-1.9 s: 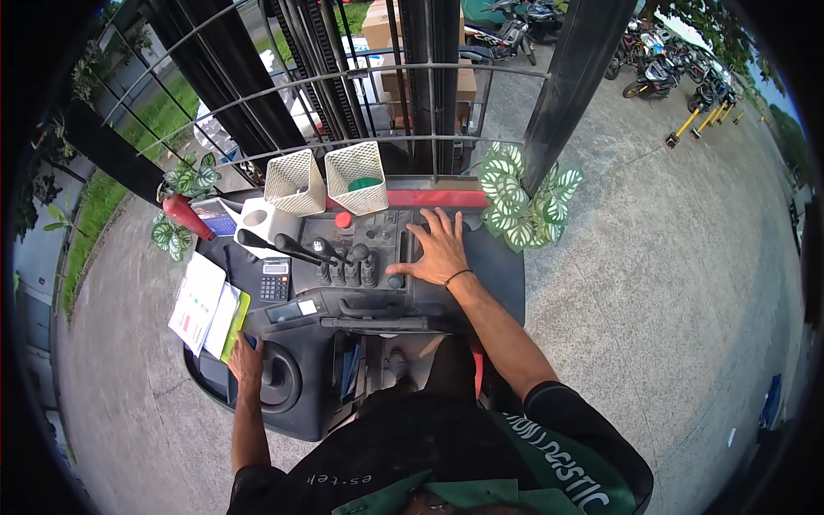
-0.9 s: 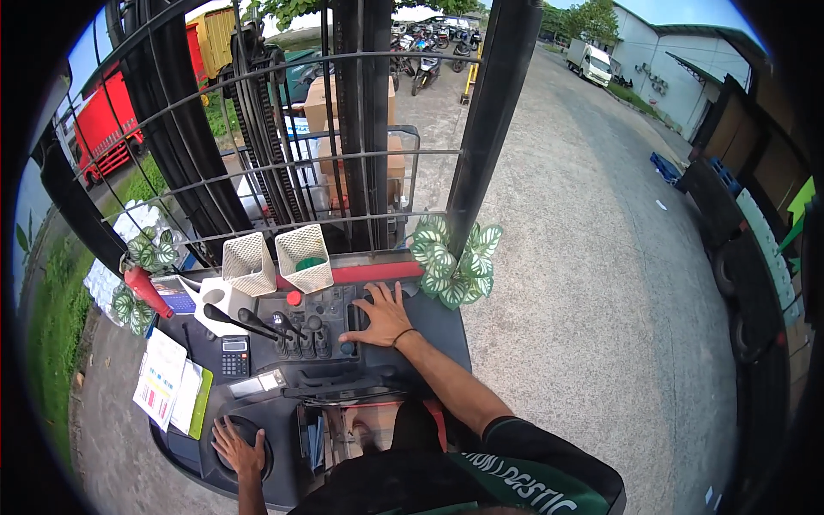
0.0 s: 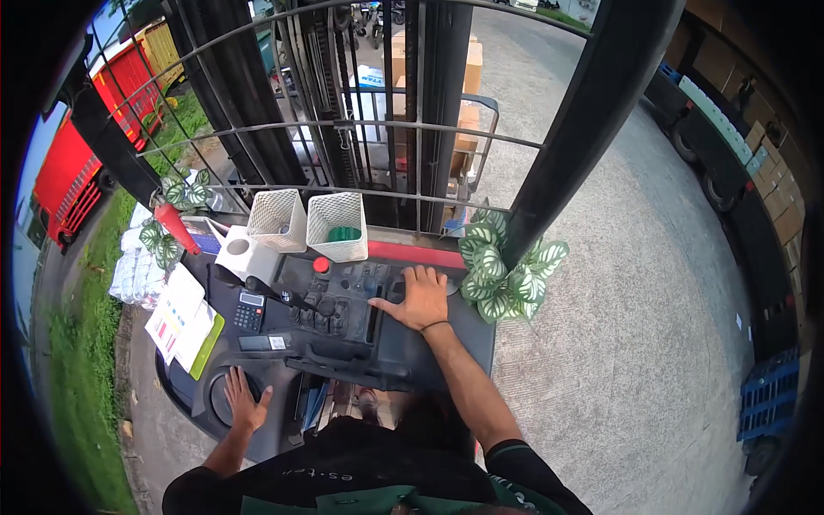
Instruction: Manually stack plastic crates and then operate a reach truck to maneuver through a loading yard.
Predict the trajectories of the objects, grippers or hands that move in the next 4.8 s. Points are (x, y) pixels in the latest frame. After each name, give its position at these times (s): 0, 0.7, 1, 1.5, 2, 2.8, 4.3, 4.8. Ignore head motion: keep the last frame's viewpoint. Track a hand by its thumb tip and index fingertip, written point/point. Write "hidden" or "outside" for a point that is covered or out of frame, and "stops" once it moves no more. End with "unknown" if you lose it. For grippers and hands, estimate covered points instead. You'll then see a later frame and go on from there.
red and black reach truck: (315, 322) (317, 332) (319, 337) (311, 325) (315, 305) (285, 356) (256, 367) (267, 352)
black steering wheel: (237, 399) (236, 411) (240, 412) (232, 401) (225, 408) (217, 417) (199, 427) (202, 416)
short travel control lever: (377, 294) (372, 295) (388, 298) (382, 284) (368, 301) (343, 332) (317, 341) (330, 321)
left hand: (264, 394)/(231, 373) (250, 381)/(233, 354) (227, 438)/(226, 408) (258, 426)/(257, 405) (213, 356)/(199, 343) (215, 438)/(213, 433) (175, 425)/(168, 423) (173, 412)/(166, 411)
right hand: (370, 311)/(406, 280) (370, 307)/(405, 284) (379, 314)/(411, 287) (375, 301)/(410, 275) (367, 282)/(403, 255) (337, 349)/(375, 319) (308, 358)/(349, 327) (322, 338)/(361, 306)

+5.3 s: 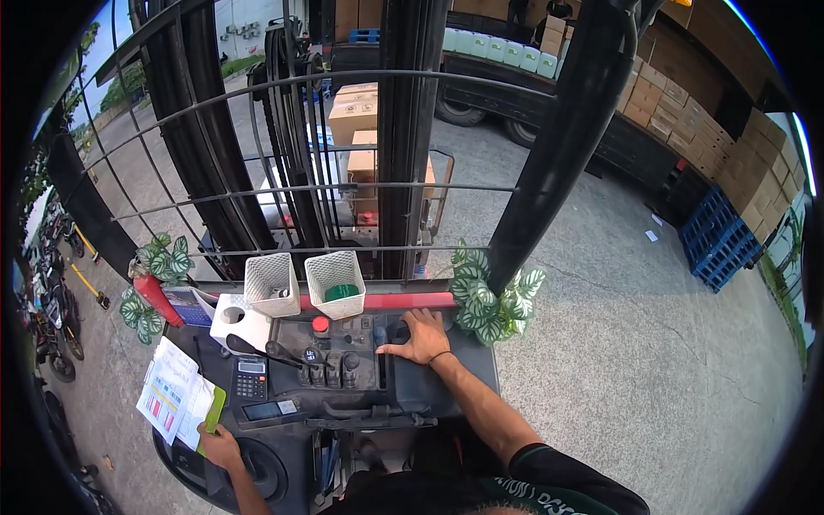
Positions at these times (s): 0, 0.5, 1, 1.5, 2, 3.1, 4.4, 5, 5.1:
red and black reach truck: (324, 380) (338, 377) (356, 378) (349, 386) (334, 386) (245, 424) (263, 403) (267, 428) (255, 440)
long black lift lever: (245, 346) (245, 346) (245, 346) (245, 346) (245, 346) (245, 346) (230, 380) (228, 395) (239, 397)
short travel control lever: (381, 336) (395, 332) (408, 334) (404, 340) (388, 344) (321, 394) (346, 374) (346, 388) (344, 403)
left hand: (212, 425)/(201, 424) (221, 426)/(214, 428) (290, 435)/(279, 429) (250, 439)/(245, 436) (290, 448)/(287, 442) (208, 507)/(208, 512) (181, 380)/(181, 366) (192, 409)/(190, 402) (191, 423)/(187, 415)
right hand: (379, 353)/(406, 320) (396, 347)/(421, 316) (414, 349)/(436, 315) (407, 356)/(429, 319) (386, 360)/(410, 320) (321, 395)/(328, 360) (344, 371)/(351, 342) (345, 389)/(352, 360) (340, 403)/(346, 375)

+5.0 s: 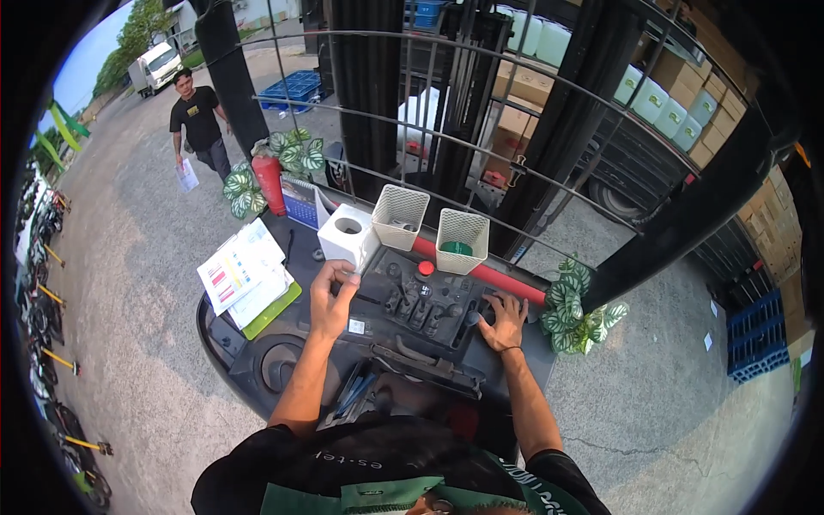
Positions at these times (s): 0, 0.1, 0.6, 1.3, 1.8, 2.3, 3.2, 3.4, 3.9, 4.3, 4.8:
red and black reach truck: (402, 322) (379, 329) (361, 334) (335, 343) (308, 325) (385, 284) (410, 285) (407, 287) (410, 286) (414, 293) (411, 301)
long black lift lever: (341, 283) (354, 287) (367, 288) (371, 283) (380, 278) (345, 285) (347, 280) (348, 277) (359, 264) (369, 249) (384, 227)
short travel control lever: (472, 318) (464, 330) (450, 335) (435, 343) (386, 327) (462, 303) (477, 301) (475, 302) (477, 302) (477, 306) (475, 309)
left hand: (357, 277)/(354, 271) (345, 289)/(339, 281) (321, 294)/(315, 283) (305, 313)/(298, 302) (292, 288)/(293, 284) (339, 247)/(335, 251) (362, 246)/(358, 249) (361, 245)/(358, 246) (369, 233)/(368, 231) (379, 219)/(378, 217) (394, 206)/(390, 206)
right hand: (474, 318)/(487, 299) (462, 328)/(477, 308) (443, 335)/(460, 314) (426, 343)/(444, 322) (383, 290)/(391, 279) (461, 298)/(487, 273) (477, 294)/(503, 276) (476, 295)/(502, 276) (477, 301)/(501, 275) (472, 317)/(496, 282) (466, 320)/(493, 287)

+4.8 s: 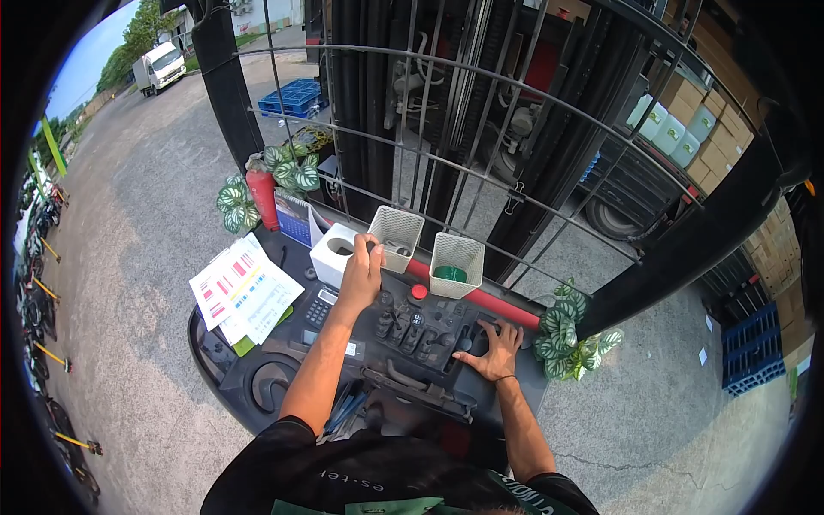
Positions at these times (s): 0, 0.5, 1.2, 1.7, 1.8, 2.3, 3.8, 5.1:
red and black reach truck: (397, 341) (385, 349) (387, 350) (392, 348) (392, 348) (381, 352) (372, 360) (362, 367)
long black lift lever: (372, 252) (368, 254) (370, 253) (370, 257) (369, 257) (360, 264) (327, 291) (299, 340)
short travel control lever: (463, 345) hidden hidden hidden (461, 348) hidden (449, 358) (448, 366)
left hand: (378, 246)/(375, 244) (373, 248)/(369, 246) (377, 248)/(372, 246) (376, 250)/(373, 248) (375, 250)/(372, 248) (366, 257)/(364, 254) (332, 284)/(333, 279) (300, 331)/(305, 330)

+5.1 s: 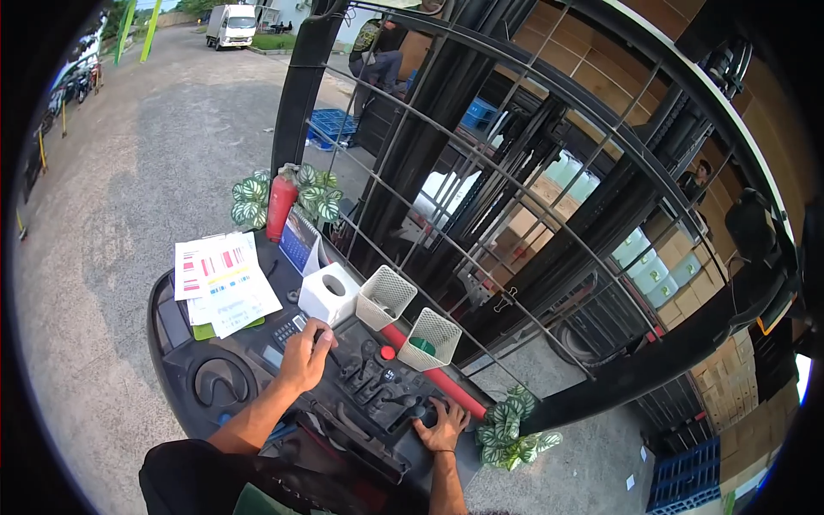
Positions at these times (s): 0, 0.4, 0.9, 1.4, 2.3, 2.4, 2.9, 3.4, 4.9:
red and black reach truck: (354, 386) (325, 380) (321, 361) (392, 369) (455, 386) (468, 389) (506, 413) (496, 408) (322, 356)
long black lift lever: (319, 340) (311, 341) (306, 342) (325, 331) (352, 337) (355, 337) (387, 359) (388, 347) (348, 311)
short travel control lever: (418, 412) (401, 411) (393, 396) (439, 399) (481, 403) (496, 403) hidden hidden hidden
left hand: (327, 332)/(326, 334) (298, 330)/(299, 331) (292, 318)/(295, 321) (354, 325)/(360, 323) (415, 342)/(417, 339) (420, 346)/(423, 342) (457, 378)/(457, 370) (456, 361)/(456, 355) (253, 372)/(246, 367)
right hand: (408, 418)/(430, 400) (392, 416)/(413, 399) (390, 401)/(418, 381) (439, 399)/(466, 378) (490, 402)/(506, 384) (502, 402)/(507, 383) (517, 416)/(520, 395) (513, 396)/(522, 378) (388, 361)/(394, 357)

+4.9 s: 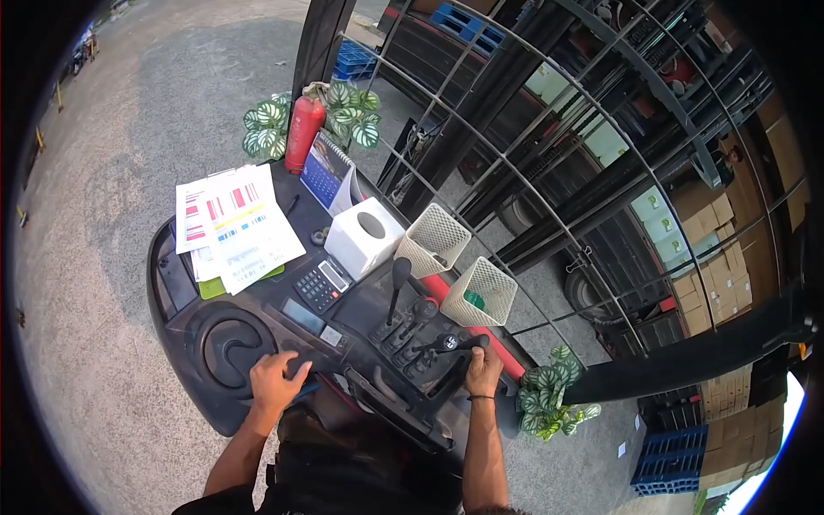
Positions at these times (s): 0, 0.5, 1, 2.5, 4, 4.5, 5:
red and black reach truck: (386, 341) (439, 360) (478, 376) (499, 375) (507, 376) (496, 385) (496, 384)
black steering wheel: (236, 349) (240, 352) (244, 355) (265, 351) (268, 345) (246, 358) (248, 358)
left hand: (287, 368)/(276, 361) (295, 414)/(286, 413) (265, 373)/(257, 374) (361, 435)/(354, 434) (318, 379)/(307, 371) (283, 384)/(265, 364) (310, 393)/(278, 356)
right hand: (476, 345)/(476, 336) (506, 354)/(507, 347) (545, 363)/(544, 355) (550, 395)/(564, 371) (554, 393)/(569, 371) (551, 412)/(569, 380) (553, 405)/(568, 378)

